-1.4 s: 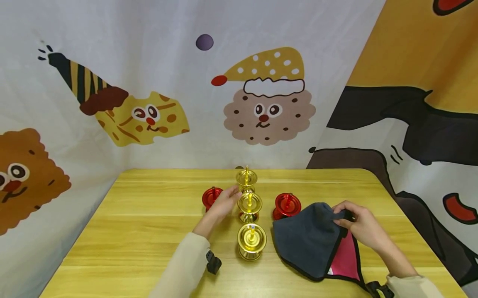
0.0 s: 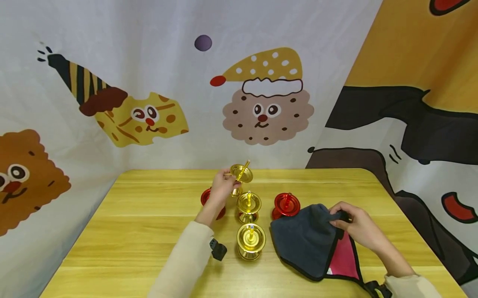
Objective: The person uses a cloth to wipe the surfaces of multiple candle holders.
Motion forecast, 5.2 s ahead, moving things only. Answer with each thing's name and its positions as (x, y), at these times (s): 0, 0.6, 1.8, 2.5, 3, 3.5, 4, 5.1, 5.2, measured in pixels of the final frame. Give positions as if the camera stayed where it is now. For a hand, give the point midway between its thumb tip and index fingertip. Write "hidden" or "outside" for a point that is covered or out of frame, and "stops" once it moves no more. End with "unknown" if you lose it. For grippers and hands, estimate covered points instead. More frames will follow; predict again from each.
gray and pink cloth: (315, 242) (317, 236) (287, 231) (284, 229) (284, 231) stops
gold candle holder: (240, 177) (245, 178) (266, 203) (268, 204) (268, 203) (269, 207) stops
left hand: (236, 174) (237, 174) (262, 198) (262, 198) (264, 198) (267, 202) stops
right hand: (332, 219) (332, 206) (282, 200) (287, 201) (277, 204) (274, 209) stops

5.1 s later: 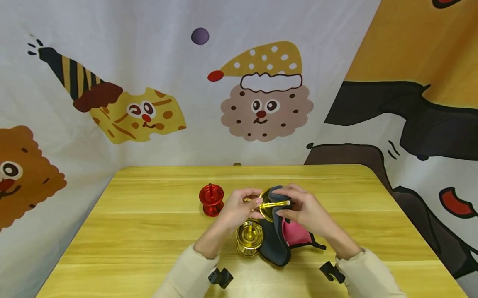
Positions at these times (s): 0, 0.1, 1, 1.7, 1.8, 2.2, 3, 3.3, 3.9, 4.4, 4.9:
gray and pink cloth: (282, 230) (282, 230) (283, 232) (286, 230) (288, 229) (289, 226) (299, 240) (292, 234) (287, 231) stops
gold candle holder: (268, 205) (269, 206) (271, 206) (273, 209) (273, 208) (269, 202) (280, 220) (274, 211) (273, 209) (274, 213) (271, 204)
left hand: (266, 198) (267, 199) (271, 204) (268, 205) (266, 205) (263, 197) (274, 208) (270, 205) (268, 206) (269, 202) (266, 201)
right hand: (276, 205) (275, 206) (279, 209) (291, 206) (295, 204) (296, 201) (289, 212) (289, 208) (288, 208) (288, 210) (287, 207)

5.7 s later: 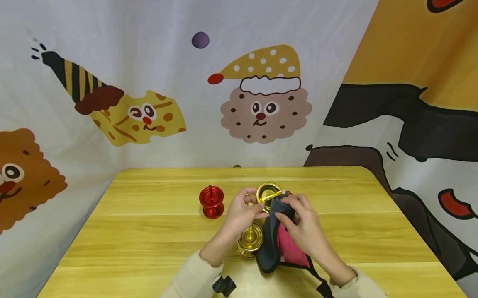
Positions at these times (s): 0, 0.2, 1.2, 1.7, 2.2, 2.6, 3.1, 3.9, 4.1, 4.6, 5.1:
gray and pink cloth: (281, 236) (282, 230) (277, 236) (289, 224) (281, 232) stops
left hand: (266, 201) (268, 205) (264, 198) (256, 192) (261, 189) (269, 199) (269, 208) (271, 209) (269, 208) (272, 207) (267, 208)
right hand: (281, 210) (285, 204) (277, 213) (297, 200) (285, 206) (288, 200) (289, 200) (278, 206) (287, 202) stops

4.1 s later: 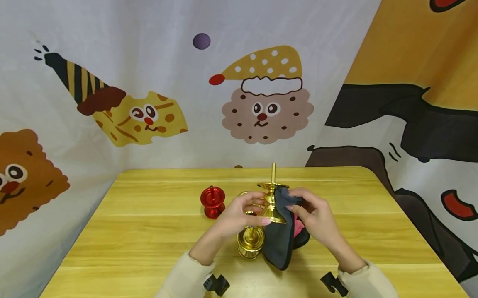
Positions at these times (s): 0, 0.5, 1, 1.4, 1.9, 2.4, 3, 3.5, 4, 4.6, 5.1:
gray and pink cloth: (284, 231) (283, 230) (284, 233) (282, 231) (283, 232) (283, 233) (283, 233) (285, 236) (284, 237) (292, 236) (289, 239)
gold candle holder: (271, 201) (270, 200) (272, 200) (270, 202) (273, 201) (271, 204) (272, 205) (275, 208) (269, 210) (245, 172) (242, 169)
left hand: (270, 209) (273, 208) (269, 209) (274, 208) (274, 208) (270, 210) (271, 208) (266, 198) (257, 193) (234, 163) (233, 164)
right hand: (288, 203) (287, 205) (291, 204) (284, 208) (291, 204) (290, 208) (290, 211) (294, 213) (290, 218) (313, 228) (311, 239)

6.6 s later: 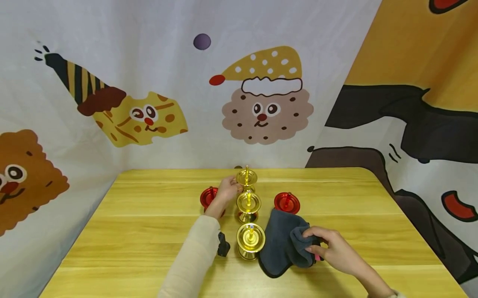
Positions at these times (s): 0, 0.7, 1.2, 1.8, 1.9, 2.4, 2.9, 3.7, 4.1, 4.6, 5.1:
gray and pink cloth: (287, 242) (288, 242) (288, 242) (289, 242) (290, 242) (297, 223) (283, 228) (281, 232) (280, 234) (280, 232) (285, 227)
red candle holder: (210, 199) (210, 199) (210, 199) (211, 201) (213, 197) (245, 194) (257, 203) (263, 205) stops
left hand: (240, 181) (214, 170) (204, 194) (204, 194) (206, 191) (236, 188) (252, 197) (258, 197) stops
right hand: (305, 246) (308, 246) (308, 246) (311, 239) (313, 233) (304, 195) (273, 199) (269, 204) (268, 206) (272, 203) (281, 198)

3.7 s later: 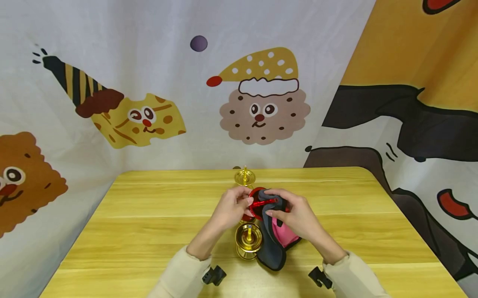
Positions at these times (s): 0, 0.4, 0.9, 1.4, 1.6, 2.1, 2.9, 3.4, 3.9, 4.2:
gray and pink cloth: (279, 232) (277, 233) (278, 232) (282, 226) (280, 229) (276, 232) (278, 232) (283, 220) (276, 232) (280, 233)
right hand: (266, 204) (266, 205) (269, 203) (278, 197) (272, 200) (266, 207) (270, 205) (288, 192) (272, 212) (279, 207)

